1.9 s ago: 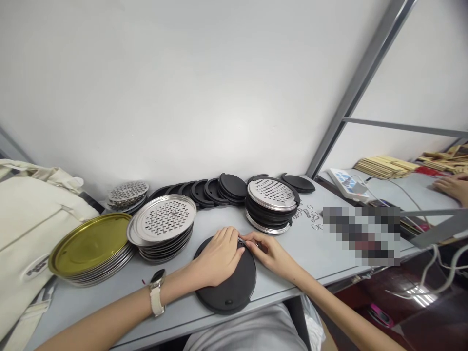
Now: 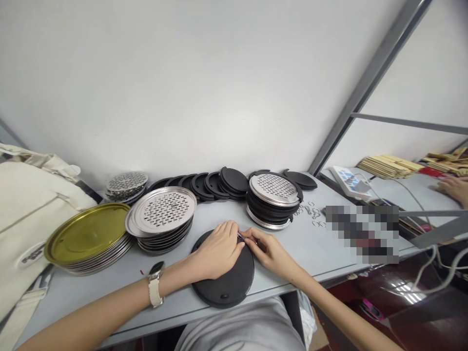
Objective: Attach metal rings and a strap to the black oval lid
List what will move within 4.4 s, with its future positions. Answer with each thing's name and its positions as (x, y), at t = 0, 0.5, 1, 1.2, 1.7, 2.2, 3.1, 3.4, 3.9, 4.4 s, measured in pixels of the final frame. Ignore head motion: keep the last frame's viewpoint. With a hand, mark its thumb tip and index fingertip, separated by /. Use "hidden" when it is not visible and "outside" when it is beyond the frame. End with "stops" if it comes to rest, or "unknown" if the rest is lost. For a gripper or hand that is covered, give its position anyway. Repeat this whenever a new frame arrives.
left hand: (244, 241)/(243, 239) (243, 242)/(243, 239) (243, 242)/(243, 238) (243, 243)/(243, 239) (242, 242)/(237, 237) (237, 242)/(230, 236) (235, 242)/(227, 236) (236, 242)/(227, 235) (236, 241)/(227, 236) (236, 241)/(226, 232)
right hand: (245, 240)/(242, 244) (246, 241)/(242, 245) (247, 241)/(245, 249) (246, 242)/(245, 248) (248, 240)/(244, 239) (248, 235)/(257, 248) (238, 232)/(248, 246) stops

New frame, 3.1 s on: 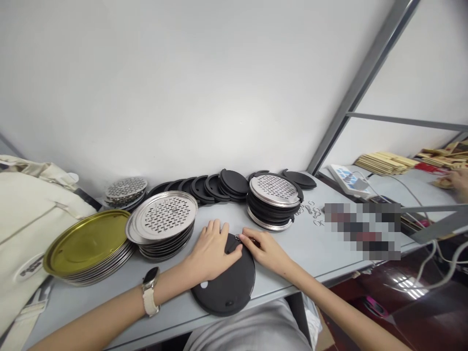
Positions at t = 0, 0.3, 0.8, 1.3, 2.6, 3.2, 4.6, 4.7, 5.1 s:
left hand: (238, 245)/(229, 240) (238, 245)/(229, 238) (239, 244)/(229, 239) (238, 244)/(229, 235) (214, 320)/(239, 233) unknown

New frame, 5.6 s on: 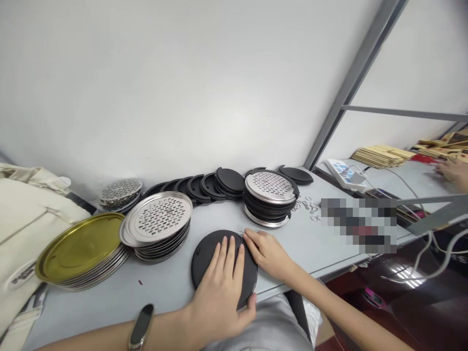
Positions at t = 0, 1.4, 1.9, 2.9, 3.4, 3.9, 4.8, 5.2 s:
black oval lid: (224, 271) (225, 270) (225, 271) (226, 266) (226, 266) (217, 249) (228, 265) (228, 265)
left hand: (250, 297)/(244, 246) (256, 297)/(244, 247) (257, 297)/(244, 248) (256, 294)/(244, 245) (255, 294)/(245, 245) (239, 264)/(233, 229) (255, 293)/(246, 245) (256, 293)/(246, 245)
right hand: (246, 236)/(248, 246) (245, 237)/(250, 248) (245, 237)/(251, 249) (247, 236)/(254, 249) (248, 239)/(255, 254) (247, 239)/(254, 254) (250, 234)/(261, 251) (250, 234)/(262, 251)

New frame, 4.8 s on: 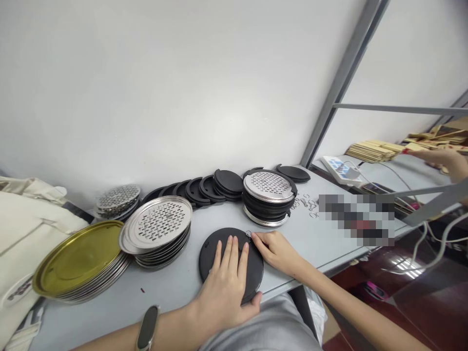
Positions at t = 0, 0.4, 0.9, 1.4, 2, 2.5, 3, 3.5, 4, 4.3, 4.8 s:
left hand: (259, 294)/(248, 246) (260, 294)/(248, 246) (260, 294)/(248, 246) (259, 293)/(246, 246) (255, 284)/(241, 242) (258, 288)/(245, 245) (259, 291)/(246, 246) (257, 285)/(241, 241) stops
right hand: (252, 234)/(263, 251) (251, 234)/(264, 251) (251, 236)/(258, 251) (252, 237)/(260, 254) (251, 245)/(258, 257) (250, 235)/(253, 248) (250, 236)/(256, 252) (249, 243)/(259, 257) (251, 234)/(251, 241) (255, 230)/(247, 225) (247, 231)/(244, 233)

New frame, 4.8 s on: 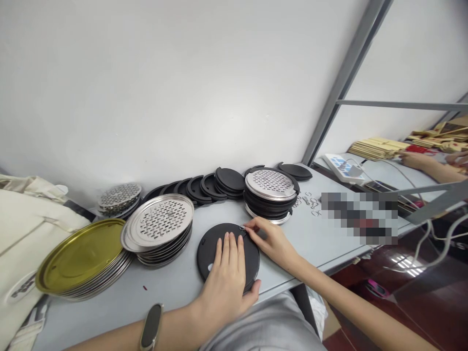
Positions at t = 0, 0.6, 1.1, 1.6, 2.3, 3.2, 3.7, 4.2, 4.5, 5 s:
right hand: (249, 229)/(246, 231) (249, 229)/(242, 226) (250, 228)/(246, 226) (251, 229)/(241, 226) (253, 232)/(244, 228) (253, 233)/(244, 231) (251, 230)/(244, 222) (253, 230)/(243, 218) (253, 230)/(245, 221) (253, 230)/(248, 229)

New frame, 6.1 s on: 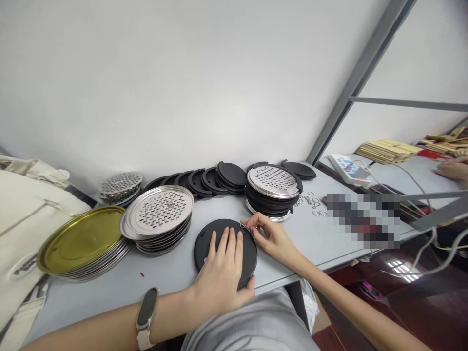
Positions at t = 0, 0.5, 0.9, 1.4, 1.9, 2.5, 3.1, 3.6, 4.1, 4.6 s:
right hand: (252, 227)/(250, 230) (252, 227)/(249, 229) (252, 226)/(244, 219) (252, 227)/(246, 217) (252, 227)/(247, 216) (255, 224)/(250, 215) (252, 224)/(248, 220) (247, 223)/(243, 223) (249, 223)/(243, 218) (248, 223)/(245, 219)

